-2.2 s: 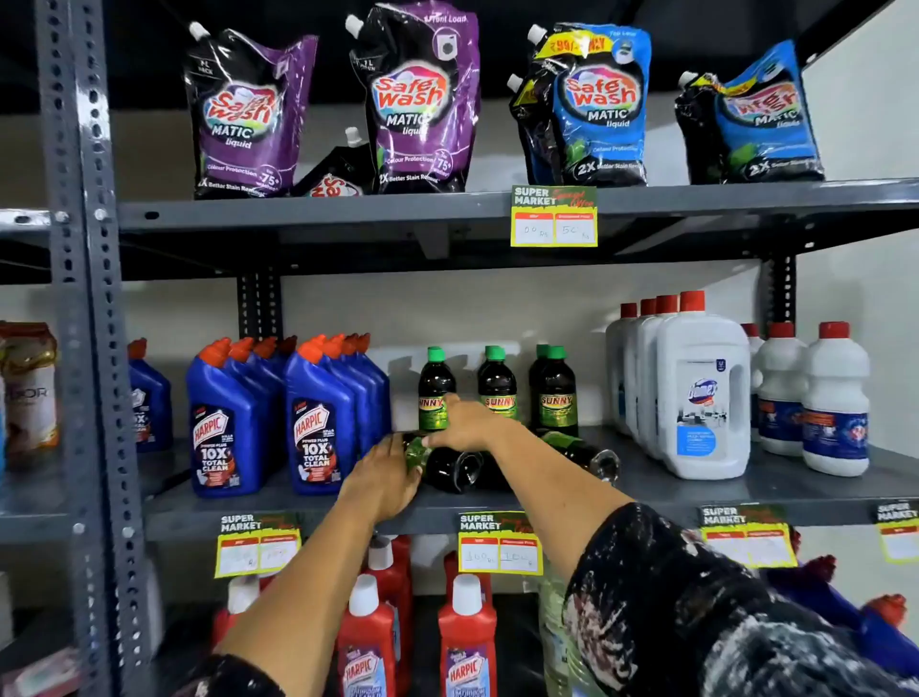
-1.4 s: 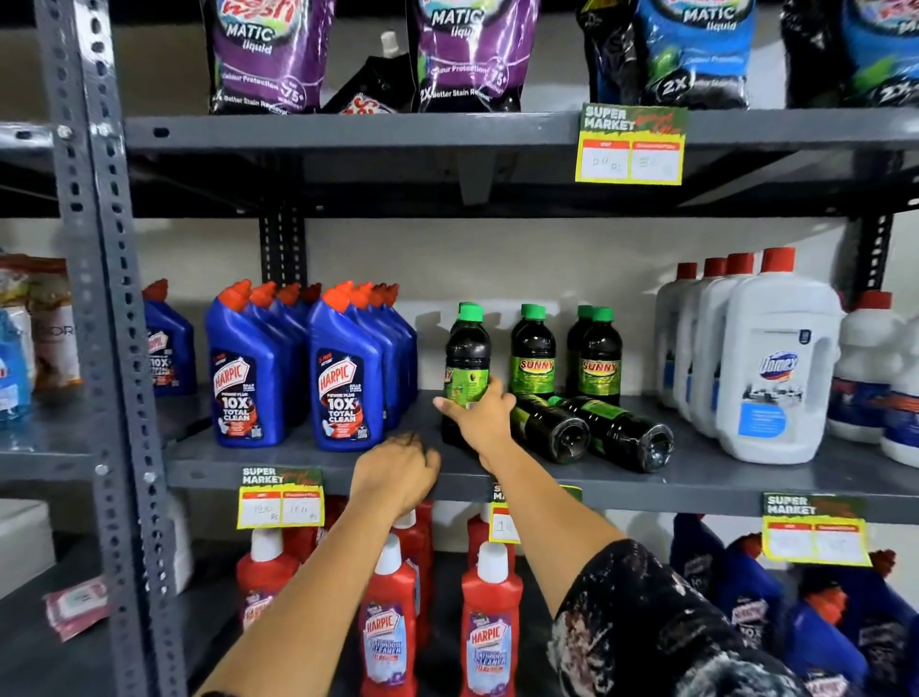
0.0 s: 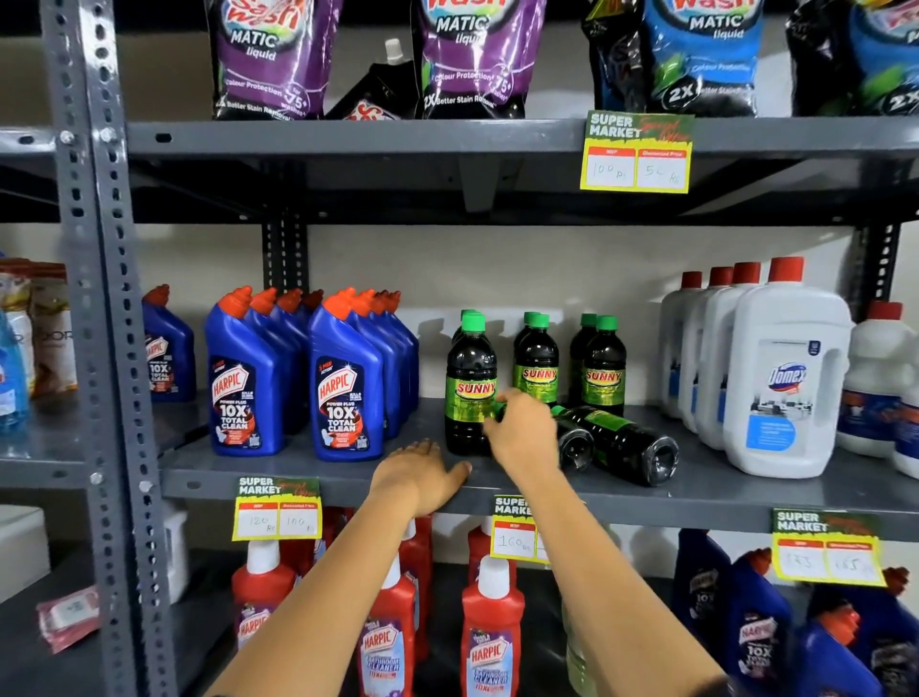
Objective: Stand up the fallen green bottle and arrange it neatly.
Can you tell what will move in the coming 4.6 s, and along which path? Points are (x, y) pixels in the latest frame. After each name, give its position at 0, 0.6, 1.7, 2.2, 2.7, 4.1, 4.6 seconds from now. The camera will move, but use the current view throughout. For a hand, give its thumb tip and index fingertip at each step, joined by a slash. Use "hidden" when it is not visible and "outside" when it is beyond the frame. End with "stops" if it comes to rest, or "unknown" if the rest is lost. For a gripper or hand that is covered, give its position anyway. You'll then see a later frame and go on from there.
dark Sunny bottle with green cap: (560, 437) (543, 387) (555, 388) (543, 386) stops
dark Sunny bottle with green cap: (623, 444) (623, 444) (623, 444) (623, 444) (627, 432) (621, 389) (632, 390)
right hand: (487, 424)/(503, 398) (523, 409)/(571, 393) (526, 428)/(579, 399) (522, 439)/(579, 387) (601, 451)/(628, 403) (601, 442)/(670, 372) (605, 454)/(665, 381)

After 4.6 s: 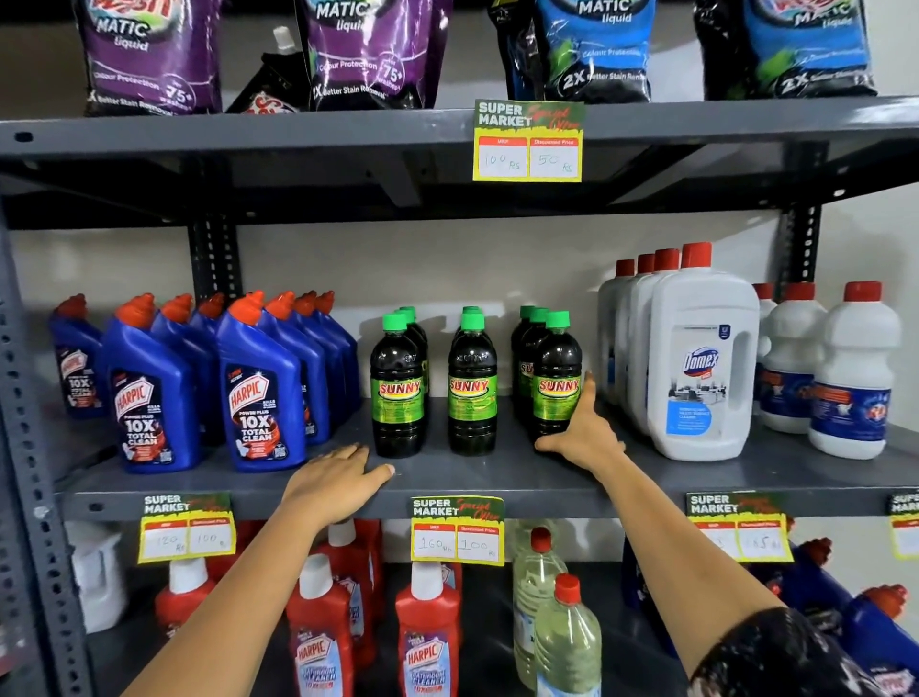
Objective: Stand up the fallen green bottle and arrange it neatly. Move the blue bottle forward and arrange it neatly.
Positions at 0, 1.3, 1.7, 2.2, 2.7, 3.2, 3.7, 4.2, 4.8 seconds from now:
left hand: (392, 466)/(368, 441) (411, 459)/(398, 422) (412, 459)/(399, 422) (412, 458)/(398, 421) (412, 458)/(402, 422) (306, 443)/(311, 431) (213, 447)/(107, 432) (215, 443)/(126, 428) (217, 442)/(144, 428)
right hand: (534, 448)/(592, 371) (451, 458)/(491, 406) (454, 458)/(487, 410) (465, 459)/(502, 417) (528, 445)/(571, 406) (436, 473)/(456, 448) (260, 469)/(305, 433) (269, 460)/(310, 429) (269, 456)/(309, 436)

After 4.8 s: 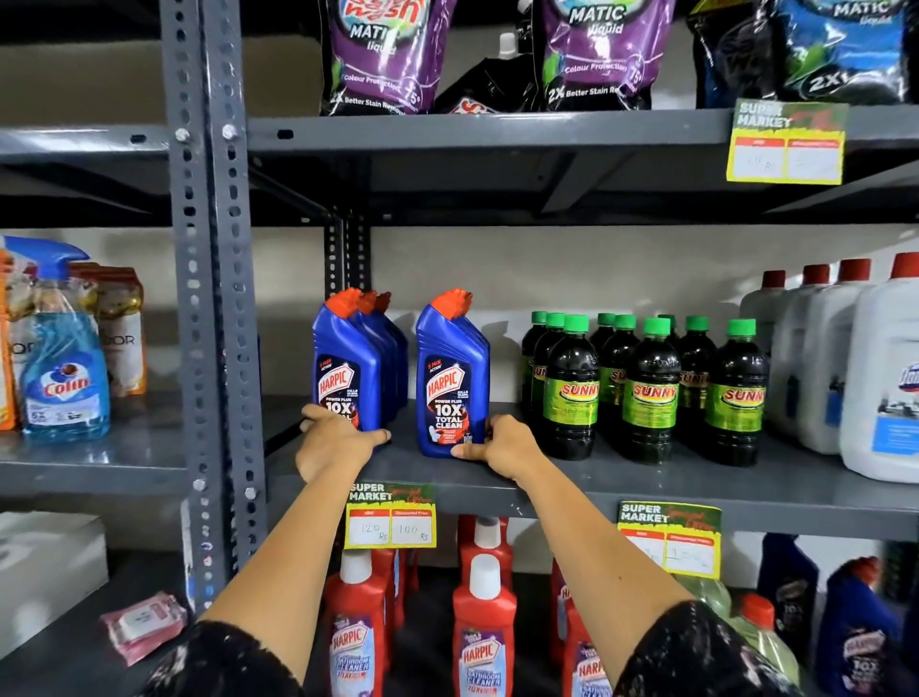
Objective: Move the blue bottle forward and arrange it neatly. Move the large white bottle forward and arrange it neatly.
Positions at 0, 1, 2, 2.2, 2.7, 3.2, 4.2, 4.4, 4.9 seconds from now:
left hand: (389, 435)/(322, 417) (389, 427)/(317, 392) (381, 429)/(308, 394) (382, 431)/(309, 394) (378, 432)/(296, 412) (653, 478)/(652, 488) (894, 471)/(842, 433) (898, 474)/(843, 436) (884, 475)/(839, 436)
right hand: (449, 452)/(473, 434) (446, 452)/(472, 439) (448, 454)/(472, 440) (447, 455)/(472, 440) (502, 467)/(513, 466) (795, 491)/(793, 490) (914, 471)/outside outside outside

